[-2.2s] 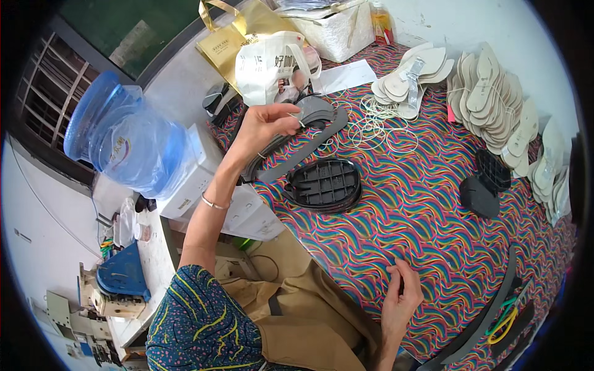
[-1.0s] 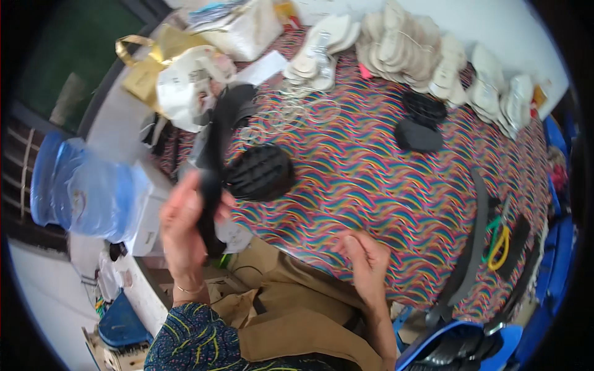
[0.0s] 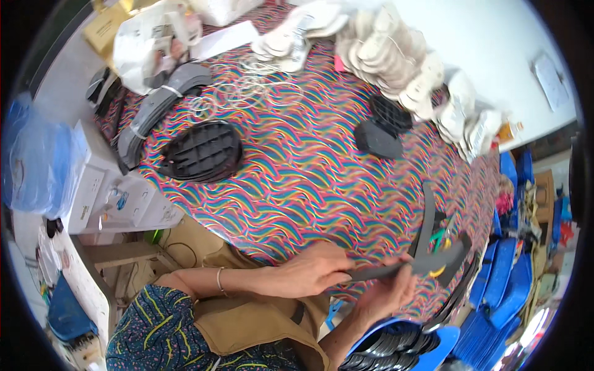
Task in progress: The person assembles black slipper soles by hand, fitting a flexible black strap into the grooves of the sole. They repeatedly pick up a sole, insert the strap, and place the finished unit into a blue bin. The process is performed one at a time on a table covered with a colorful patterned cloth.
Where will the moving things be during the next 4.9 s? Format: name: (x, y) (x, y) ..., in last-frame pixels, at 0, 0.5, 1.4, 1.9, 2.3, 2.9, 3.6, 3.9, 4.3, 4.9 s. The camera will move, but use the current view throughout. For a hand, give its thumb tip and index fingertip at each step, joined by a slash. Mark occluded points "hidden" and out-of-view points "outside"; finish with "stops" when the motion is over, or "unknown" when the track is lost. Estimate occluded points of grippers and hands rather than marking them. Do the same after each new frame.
flexible black strap: (382, 272) (354, 303) (366, 265) (327, 267) (317, 260) (315, 251) (314, 252) (326, 260) (354, 245) (360, 282)
black heel sole with grid underside: (391, 115) (391, 115) (391, 115) (395, 143) (379, 136) (390, 136) (350, 75) (330, 87) (345, 205) (331, 238)
black heel sole with smooth slotted face: (378, 141) (378, 141) (378, 141) (378, 141) (371, 166) (380, 163) (380, 158) (384, 166) (394, 175) (387, 181)
left hand: (347, 281)/(353, 268) (340, 298)/(346, 294) (373, 168)/(382, 153) (367, 153)/(385, 121) (371, 139)/(375, 114) (384, 143)/(375, 117) (353, 65)/(350, 57) (316, 74)/(327, 84) (318, 188)/(341, 194) (320, 263)/(316, 223)
right hand: (412, 270)/(408, 259) (408, 321)/(401, 296) (386, 245)/(390, 235) (357, 204)/(371, 186) (348, 195)/(369, 178) (348, 196)/(371, 178) (351, 201)/(367, 181) (361, 203)/(381, 184) (400, 206)/(397, 193) (364, 260)/(367, 248)

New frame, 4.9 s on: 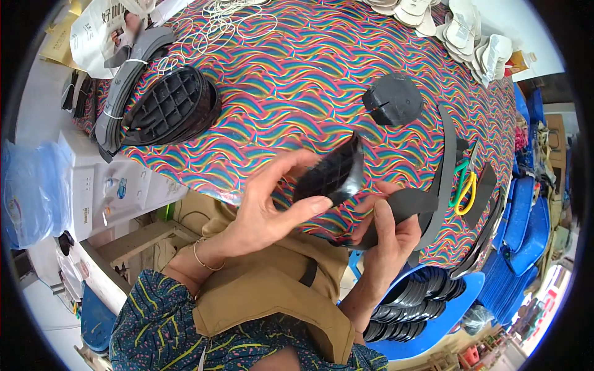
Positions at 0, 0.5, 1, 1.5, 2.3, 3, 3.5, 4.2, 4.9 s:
flexible black strap: (379, 225) (373, 223) (404, 251) (362, 231) (360, 233) (356, 232) (354, 234) (355, 237) (389, 225)
black heel sole with grid underside: (329, 174) (339, 193) (320, 189) (319, 191) (328, 198) (330, 199) (329, 193) (342, 190) (359, 193)
left hand: (324, 209)/(313, 159) (302, 181)/(293, 142) (325, 180)/(331, 151) (329, 182)/(332, 158) (340, 186)/(348, 167) (341, 185)/(351, 167) (339, 176)/(347, 158) (351, 169)/(357, 147) (353, 184)/(356, 150)
right hand: (380, 199)/(381, 183) (370, 190)/(375, 177) (428, 223)/(424, 212) (365, 194)/(363, 191) (365, 194)/(364, 181) (365, 193)/(362, 183) (360, 213)/(357, 201) (366, 225)/(356, 228) (376, 219)/(389, 200)

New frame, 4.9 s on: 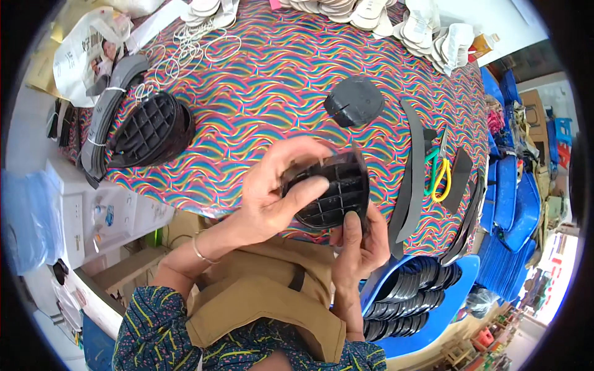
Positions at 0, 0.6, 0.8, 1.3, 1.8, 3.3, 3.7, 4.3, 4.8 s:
flexible black strap: (360, 218) (309, 219) (309, 223) (304, 224) (322, 243) (316, 233) (317, 218) (313, 214) (349, 230)
black heel sole with grid underside: (327, 191) (282, 212) (287, 216) (275, 216) (290, 223) (288, 221) (296, 213) (303, 210) (294, 236)
left hand: (318, 183)/(317, 151) (288, 211)/(268, 195) (293, 226)/(287, 198) (257, 211)/(256, 176) (291, 242)/(295, 212) (290, 249)/(297, 204) (300, 227)/(306, 168) (285, 209)/(320, 203) (295, 241)/(318, 221)
right hand: (349, 215)/(360, 196) (327, 230)/(323, 207) (321, 231)/(323, 214) (316, 229)/(319, 210) (330, 250)/(347, 216) (320, 234)/(327, 228) (325, 218)/(323, 221) (323, 207)/(320, 211) (371, 233)/(378, 211)

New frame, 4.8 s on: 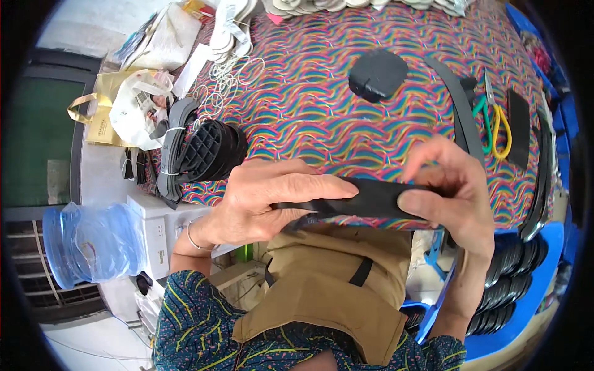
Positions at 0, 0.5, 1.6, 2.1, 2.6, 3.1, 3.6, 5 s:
flexible black strap: (373, 198) (339, 191) (391, 126) (410, 110) (392, 103) (389, 110) (348, 103) (313, 109)
black heel sole with grid underside: (314, 210) (299, 209) (389, 167) (412, 153) (395, 142) (392, 145) (359, 150) (312, 141)
left hand: (318, 216)/(335, 191) (306, 208)/(301, 174) (373, 144)/(368, 111) (378, 128)/(377, 95) (369, 121)/(370, 93) (369, 121)/(365, 94) (350, 126)/(334, 94) (319, 155)/(341, 137)
right hand: (401, 197)/(405, 171) (410, 210)/(418, 197) (406, 190)/(392, 174) (397, 190)/(397, 173) (407, 187)/(403, 168) (399, 196)/(404, 174) (401, 170)/(389, 159) (280, 187)/(310, 182)

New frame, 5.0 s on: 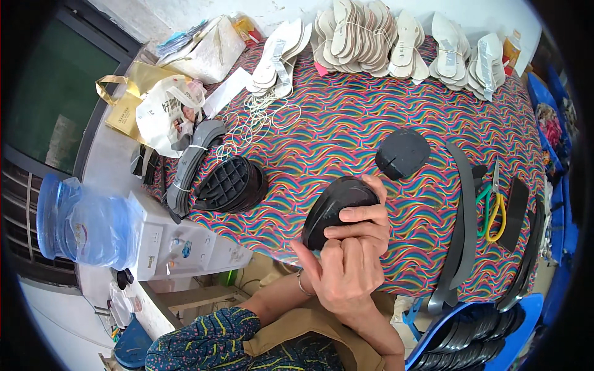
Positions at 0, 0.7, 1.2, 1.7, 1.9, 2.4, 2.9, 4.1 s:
flexible black strap: (347, 182) (376, 221) (383, 218) (405, 254) (411, 252) (424, 249) (387, 197) (390, 226)
black heel sole with grid underside: (339, 210) (364, 243) (365, 247) (384, 254) (380, 256) (392, 260) (379, 238) (383, 256)
left hand: (341, 224)/(364, 211) (356, 225)/(376, 193) (371, 242)/(372, 191) (375, 268)/(391, 260) (383, 280)/(396, 276) (402, 282)/(421, 270) (387, 220)/(390, 189) (394, 246)/(404, 219)
right hand: (301, 243)/(329, 246) (379, 258)/(387, 254) (388, 265)/(401, 252) (399, 260)/(412, 245) (404, 259)/(411, 246) (415, 264)/(420, 244) (416, 247)/(402, 235) (416, 239)/(416, 231)

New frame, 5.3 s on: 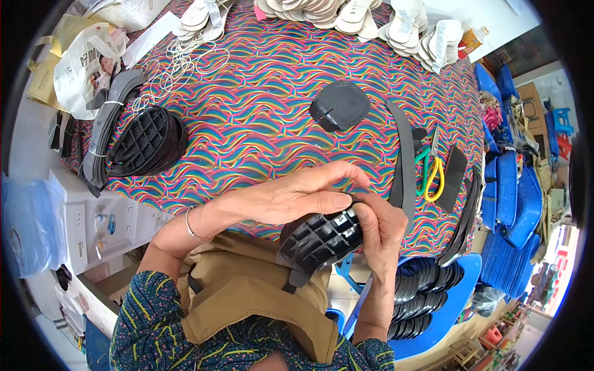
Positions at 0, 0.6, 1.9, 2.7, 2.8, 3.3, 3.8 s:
flexible black strap: (342, 204) (332, 210) (340, 184) (316, 176) (320, 177) (321, 173) (329, 163)
black heel sole with grid underside: (321, 237) (310, 243) (332, 189) (310, 178) (312, 179) (316, 178) (325, 170)
left hand: (343, 212)/(368, 186) (310, 225)/(329, 185) (301, 178)/(317, 155) (304, 183)/(307, 156) (306, 183)/(312, 157) (309, 180)/(323, 157) (308, 168)/(312, 147)
right hand: (356, 203)/(354, 199) (331, 212)/(333, 210) (351, 204)/(364, 186) (312, 195)/(322, 166) (314, 195)/(327, 168) (317, 187)/(331, 165) (327, 177)/(339, 156)

